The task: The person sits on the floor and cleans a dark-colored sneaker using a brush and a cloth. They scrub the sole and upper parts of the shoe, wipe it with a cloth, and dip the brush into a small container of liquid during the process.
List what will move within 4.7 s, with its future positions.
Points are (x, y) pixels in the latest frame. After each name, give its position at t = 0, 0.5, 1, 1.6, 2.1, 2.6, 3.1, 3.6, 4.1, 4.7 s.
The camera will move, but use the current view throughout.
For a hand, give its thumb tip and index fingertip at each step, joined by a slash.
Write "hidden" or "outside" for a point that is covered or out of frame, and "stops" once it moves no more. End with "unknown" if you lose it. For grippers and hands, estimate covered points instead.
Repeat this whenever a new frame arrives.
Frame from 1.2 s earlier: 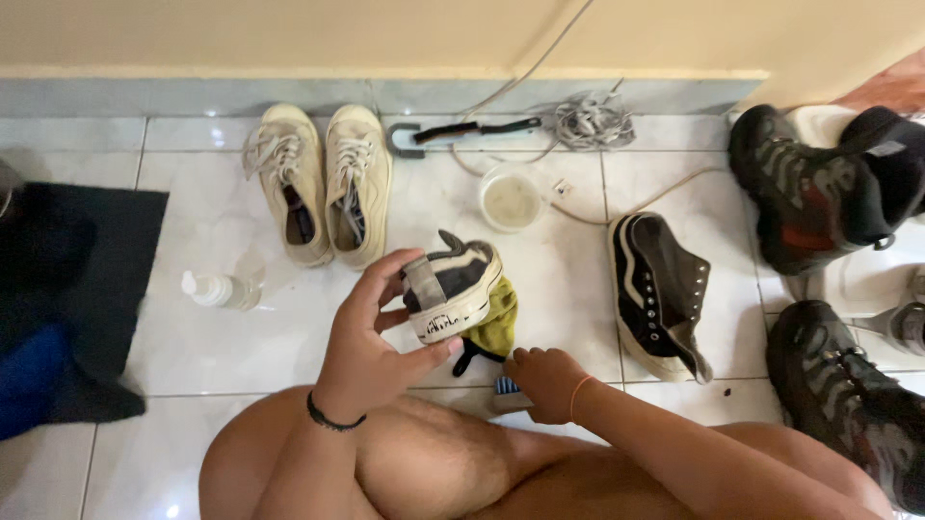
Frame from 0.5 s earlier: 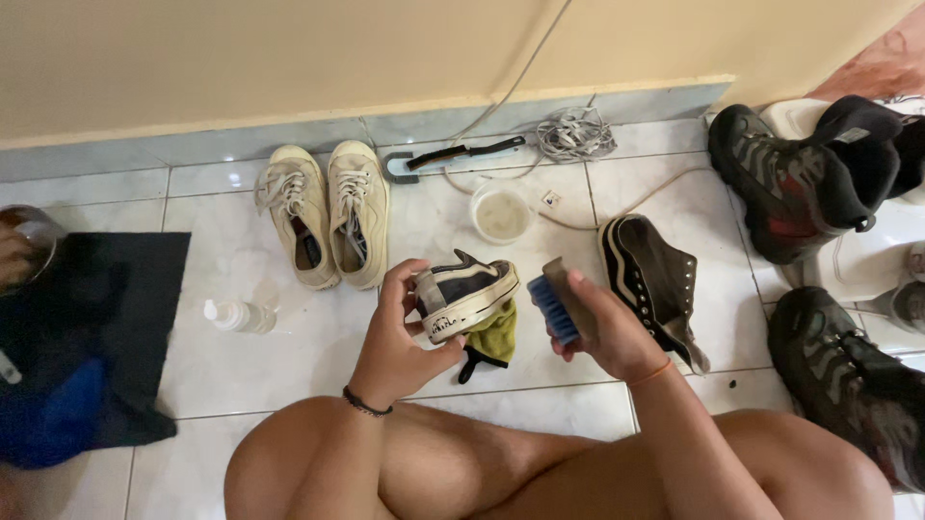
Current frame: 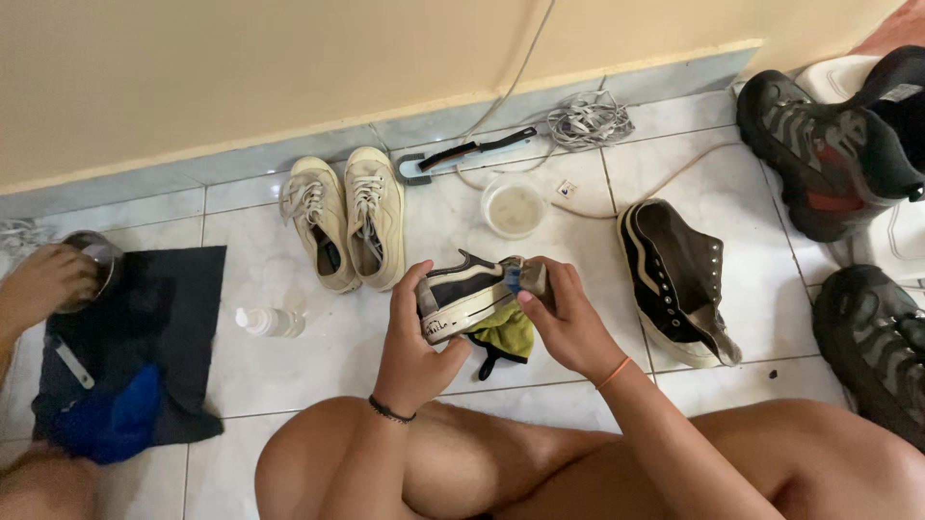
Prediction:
scrub brush with blue bristles: (528, 279) (528, 298) (511, 320) (523, 302) (524, 296) (522, 293) (522, 295) (524, 294) (524, 294) (506, 312)
left hand: (455, 348)/(431, 265) (493, 343)/(436, 275) (491, 344)/(443, 275) (494, 341)/(444, 273) (498, 340)/(444, 273) (496, 336)/(443, 270) (497, 335)/(445, 269) (501, 336)/(449, 270) (500, 336)/(445, 272) (490, 339)/(443, 272)
right hand: (525, 301)/(531, 269) (529, 292)/(547, 289) (513, 315)/(519, 313) (525, 294)/(534, 298) (525, 288)/(537, 293) (523, 288)/(536, 289) (523, 286)/(533, 287) (520, 285)/(532, 286) (520, 286)/(535, 290) (501, 304)/(511, 299)

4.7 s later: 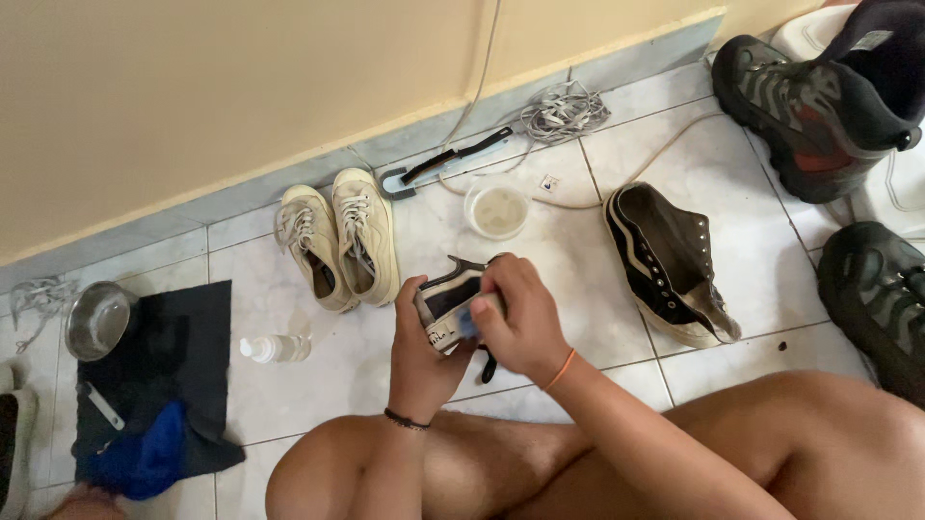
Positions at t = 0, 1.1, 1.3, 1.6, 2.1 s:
scrub brush with blue bristles: (481, 315) (463, 341) (506, 296) (466, 336) (472, 332)
right hand: (474, 308)/(486, 302) (444, 358)/(469, 331) (500, 290)/(515, 290) (447, 351)/(473, 327) (457, 337)/(476, 323)

